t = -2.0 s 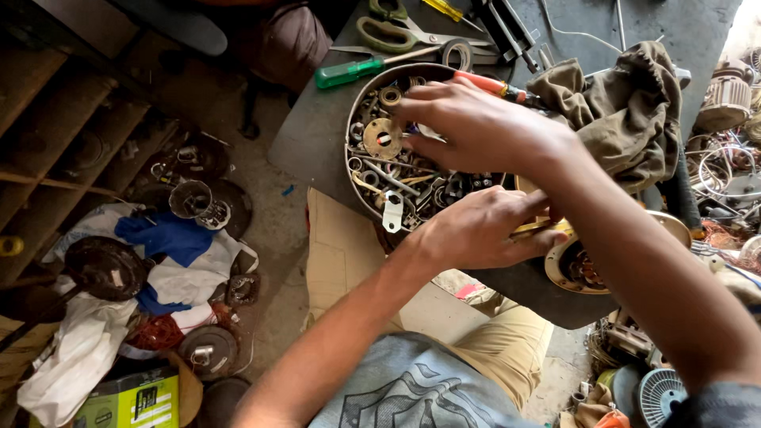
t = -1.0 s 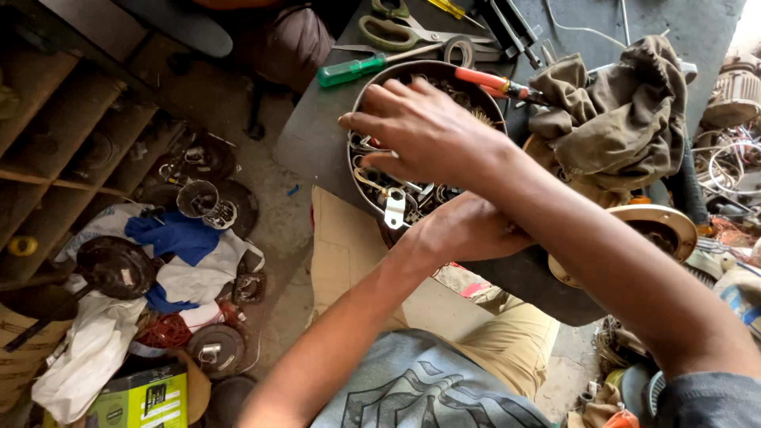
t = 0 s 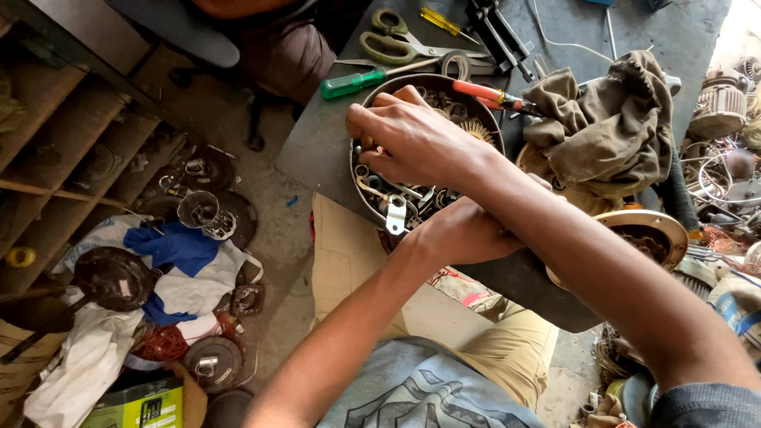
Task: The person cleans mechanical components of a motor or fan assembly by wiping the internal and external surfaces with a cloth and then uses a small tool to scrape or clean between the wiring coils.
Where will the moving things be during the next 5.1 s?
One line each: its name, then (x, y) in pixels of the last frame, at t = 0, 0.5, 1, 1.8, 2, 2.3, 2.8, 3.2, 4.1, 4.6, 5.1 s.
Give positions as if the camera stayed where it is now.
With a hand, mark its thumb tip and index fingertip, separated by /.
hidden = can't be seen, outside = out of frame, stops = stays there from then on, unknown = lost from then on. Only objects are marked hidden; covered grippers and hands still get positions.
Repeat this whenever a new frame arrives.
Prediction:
small metal bolt: hidden (442, 128) (513, 267) hidden hidden hidden hidden hidden hidden hidden (519, 257)
left hand: (520, 238)/(537, 214) (540, 238)/(546, 216) (552, 226)/(561, 204) (552, 227)/(567, 212) (551, 227)/(567, 212) (552, 228)/(569, 212) (553, 226)/(570, 213) (552, 226)/(569, 212) stops
right hand: (368, 158)/(363, 137) (449, 142)/(442, 118) (520, 264)/(520, 251) (501, 247)/(502, 231) (504, 249)/(502, 231) (506, 251)/(501, 233) (509, 253)/(503, 232) (505, 253)/(501, 229) (506, 261)/(500, 241) (508, 257)/(504, 235) (523, 257)/(523, 246)

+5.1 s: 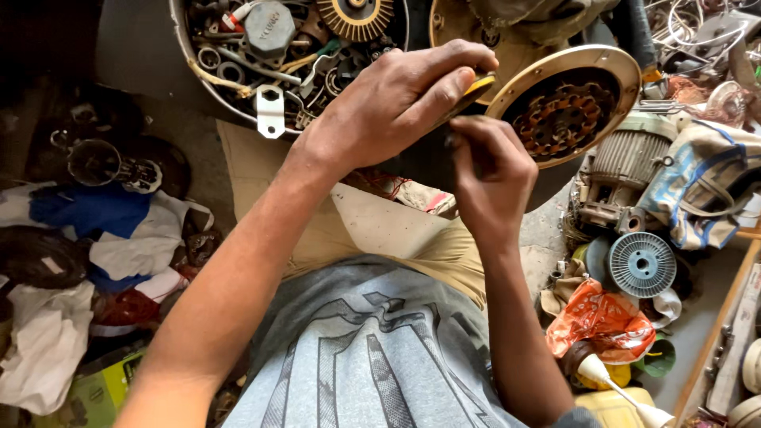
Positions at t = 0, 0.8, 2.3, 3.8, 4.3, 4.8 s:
small metal bolt: (451, 141) (457, 185) hidden hidden hidden hidden
left hand: (465, 78)/(486, 56) (467, 83)/(489, 66) (463, 82)/(487, 65) (461, 82)/(483, 67) (467, 80)/(491, 66) (469, 84)/(496, 73)
right hand: (455, 140)/(453, 125) (471, 190)/(471, 179) (416, 140)/(417, 110) (413, 145)/(414, 122) (418, 148)/(418, 125) (424, 153)/(422, 124)

